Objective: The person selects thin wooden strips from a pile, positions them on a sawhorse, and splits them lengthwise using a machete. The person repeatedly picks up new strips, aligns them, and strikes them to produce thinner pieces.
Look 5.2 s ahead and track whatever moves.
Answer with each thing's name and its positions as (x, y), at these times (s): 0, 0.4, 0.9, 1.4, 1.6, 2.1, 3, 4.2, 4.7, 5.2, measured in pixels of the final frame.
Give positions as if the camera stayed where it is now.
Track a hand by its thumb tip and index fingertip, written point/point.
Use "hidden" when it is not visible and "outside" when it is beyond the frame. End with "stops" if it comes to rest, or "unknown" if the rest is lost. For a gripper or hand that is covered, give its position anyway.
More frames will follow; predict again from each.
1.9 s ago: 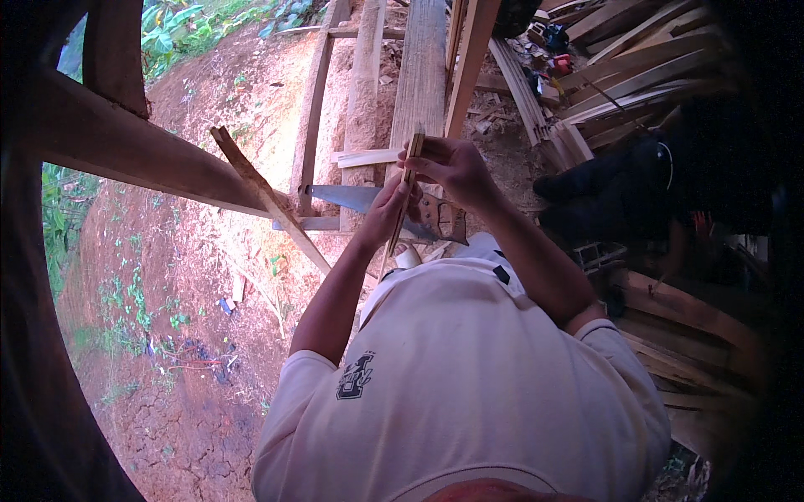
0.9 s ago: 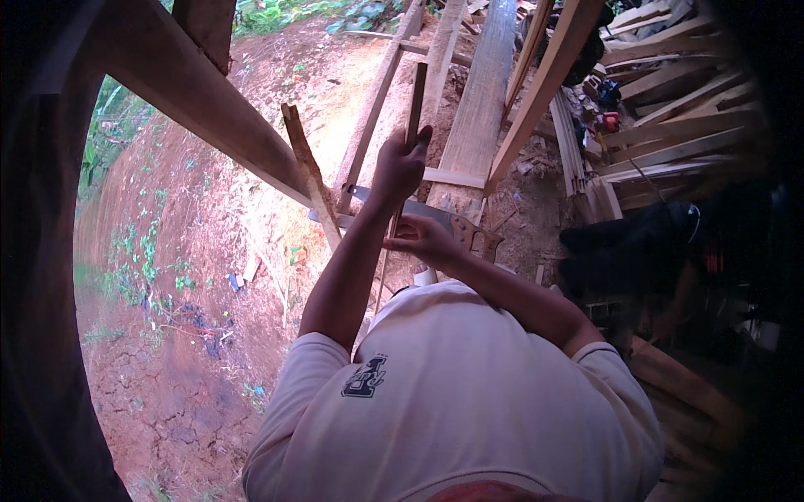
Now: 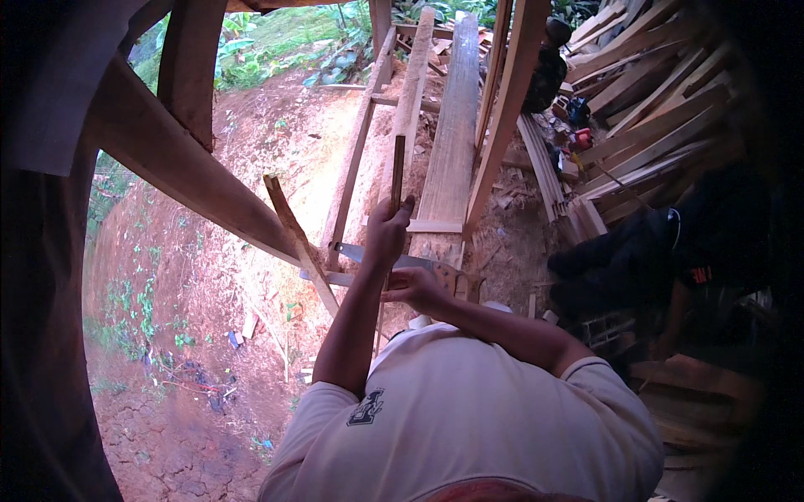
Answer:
long thin wooden strip: (386, 274) (386, 281) (364, 329) (406, 398) (410, 409) (452, 336) (486, 293) (467, 296) (467, 276) (514, 260)
short wooden slat: (394, 207) (389, 210) (298, 221) (242, 425) (260, 471) (340, 374) (402, 311) (389, 335) (393, 328) (442, 270)
handsaw with wooden handle: (412, 265) (412, 265) (412, 265) (412, 265) (412, 265) (412, 265) (412, 265) (419, 273) (451, 313) (555, 388)
left hand: (410, 196)/(402, 221) (408, 200)/(401, 227) (315, 184)/(333, 229) (142, 411)/(175, 371) (157, 486)/(191, 465) (270, 399)/(310, 378) (438, 312)/(426, 289) (428, 330)/(406, 325) (427, 323)/(402, 321) (479, 277)/(461, 265)
right hand: (382, 298)/(376, 287) (380, 304)/(375, 291) (354, 328)/(354, 309) (376, 422)/(379, 394) (382, 439)/(377, 418) (419, 352)/(435, 336) (462, 305)/(477, 298) (478, 288)/(473, 283) (486, 345)/(488, 347) (547, 432)/(539, 443)

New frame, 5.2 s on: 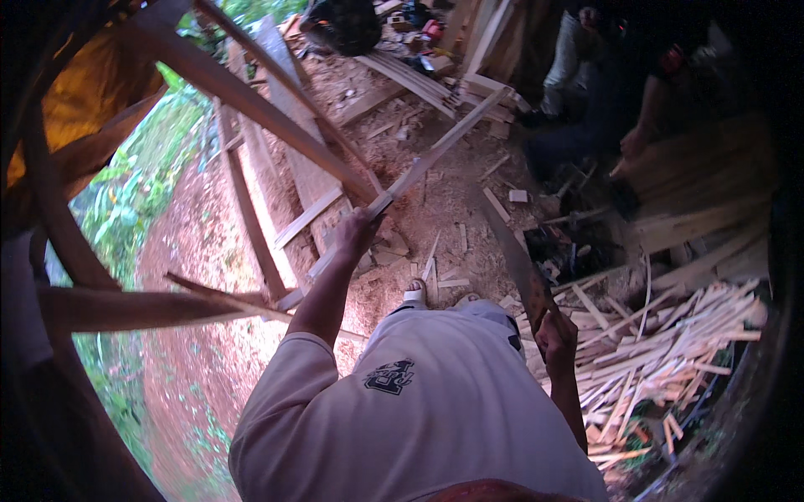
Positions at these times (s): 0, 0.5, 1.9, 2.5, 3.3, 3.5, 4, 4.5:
long thin wooden strip: (404, 179) (426, 194) (423, 207) (423, 209) (418, 204) stops
handsaw with wooden handle: (520, 266) (483, 253) (390, 191) (402, 216) (427, 248) (429, 222) (378, 183) (380, 181)
left hand: (384, 217)/(364, 220) (390, 231)/(374, 223) stops
right hand: (548, 314)/(547, 331) (500, 341)/(499, 345) (410, 231)/(415, 240) (424, 269)/(431, 271) (458, 307)/(460, 307) (454, 290)/(455, 288) (403, 222)/(408, 233) (407, 227)/(412, 235)

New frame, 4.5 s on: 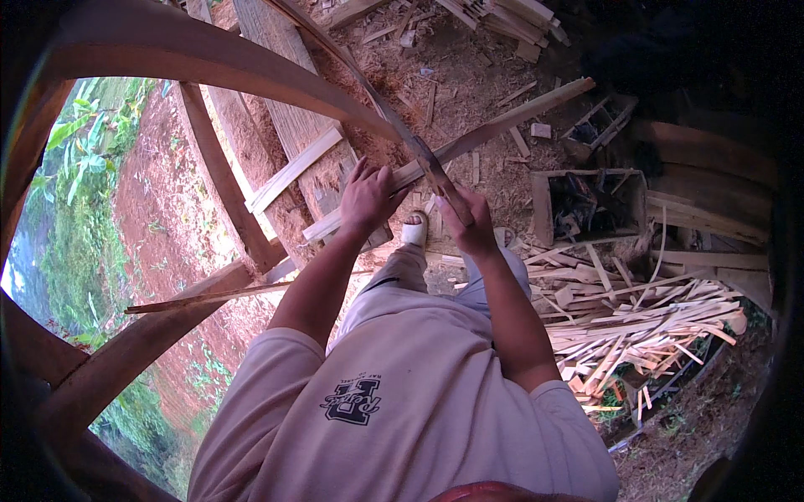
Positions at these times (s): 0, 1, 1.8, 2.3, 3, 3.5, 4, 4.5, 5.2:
long thin wooden strip: (446, 153) (455, 145) (537, 266) (557, 270) (549, 242) (582, 232) (544, 267) (559, 285) (408, 194)
short wooden slat: (363, 202) (364, 199) (371, 237) (302, 172) (304, 181) stops
handsaw with wooden handle: (402, 129) (598, 266) (542, 236) (545, 248) (553, 264) (583, 301) (610, 303) (637, 312) (586, 274)
left hand: (406, 191)/(388, 178) (404, 186)/(386, 174) (424, 233)/(403, 217) (336, 158)/(323, 137) (483, 262)/(478, 269) (599, 248)/(596, 249) (571, 307)/(568, 315) (535, 293)/(561, 267) (423, 202)/(428, 190)
right hand: (441, 202)/(445, 210) (561, 347)/(552, 357) (545, 263)/(543, 270) (548, 267)/(546, 282) (564, 262)/(556, 268) (553, 319)/(570, 306) (615, 335)/(604, 327) (665, 368)/(651, 363) (612, 309)/(598, 311)

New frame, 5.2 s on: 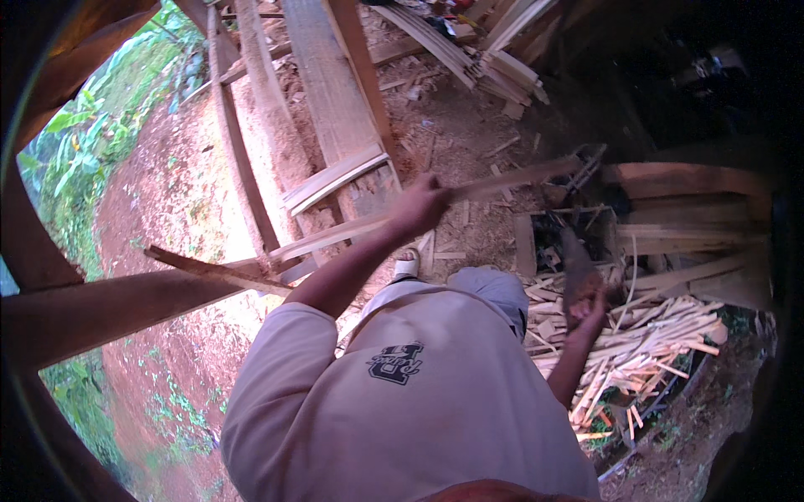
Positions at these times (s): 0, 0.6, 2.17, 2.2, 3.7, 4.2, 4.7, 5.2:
long thin wooden strip: (433, 200) (409, 196) stops
handsaw with wooden handle: (577, 264) (538, 255) (440, 171) (440, 171) (439, 185) (444, 215) (450, 219) (452, 206)
left hand: (446, 206)/(449, 197) (421, 199)/(420, 188) (426, 194)/(418, 194) (426, 193)/(418, 194) (426, 194)/(417, 198) (419, 201)/(416, 196) (425, 192)/(416, 195) (424, 191)/(415, 195)
right hand: (602, 288)/(591, 293) (557, 295)/(552, 307) (452, 231)/(452, 233) (451, 233)/(452, 234) (451, 252)/(452, 254) (455, 285)/(456, 288) (466, 293)/(468, 290) (467, 278)/(470, 270)

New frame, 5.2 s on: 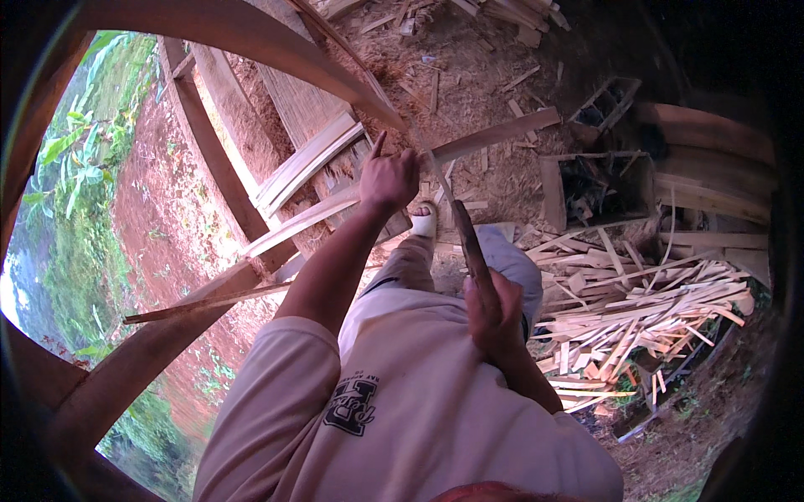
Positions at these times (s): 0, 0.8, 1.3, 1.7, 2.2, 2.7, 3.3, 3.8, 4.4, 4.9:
long thin wooden strip: (402, 171) (401, 169) (387, 184) (388, 183) (387, 181) (389, 177) (388, 184) (392, 186) (387, 171) (389, 177)
handsaw with wooden handle: (448, 191) (450, 206) (451, 192) (441, 203) (438, 210) (419, 154) (418, 168) (422, 171) (429, 205) (433, 217)
left hand: (418, 160)/(409, 164) (412, 164)/(407, 160) (412, 176)/(409, 168) (406, 176)/(405, 164) (409, 169)/(406, 162) (411, 170)/(408, 162) (414, 175)/(408, 172) (418, 171)/(409, 170) (409, 162)/(407, 154) (406, 168)/(407, 161)
right hand: (469, 287)/(474, 275) (474, 280)/(481, 286) (495, 279)/(496, 271) (475, 287)/(481, 282) (464, 288)/(472, 289) (446, 215)/(449, 221) (437, 234)/(439, 238) (435, 239)/(441, 243) (446, 276)/(449, 280) (445, 275)/(450, 279)

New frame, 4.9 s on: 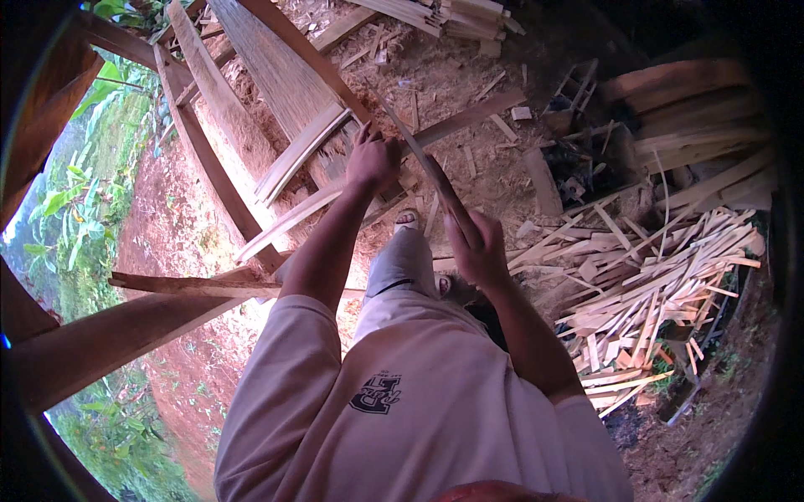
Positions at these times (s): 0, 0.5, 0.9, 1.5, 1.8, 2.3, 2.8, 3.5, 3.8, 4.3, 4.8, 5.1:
handsaw with wooden handle: (425, 163) (431, 177) (427, 169) (449, 203) (404, 128) (447, 196) (438, 191) (437, 187) (415, 144) (412, 139) (411, 140) (447, 187)
right hand: (448, 220)/(454, 228) (456, 243)/(460, 243) (462, 247)/(468, 240) (486, 289)/(489, 280) (433, 189)/(436, 194) (477, 278)/(481, 265) (459, 264)/(464, 262) (464, 263)/(469, 260) (443, 215)/(448, 216) (433, 198)/(438, 206) (438, 207)/(444, 211) (490, 269)/(495, 267)

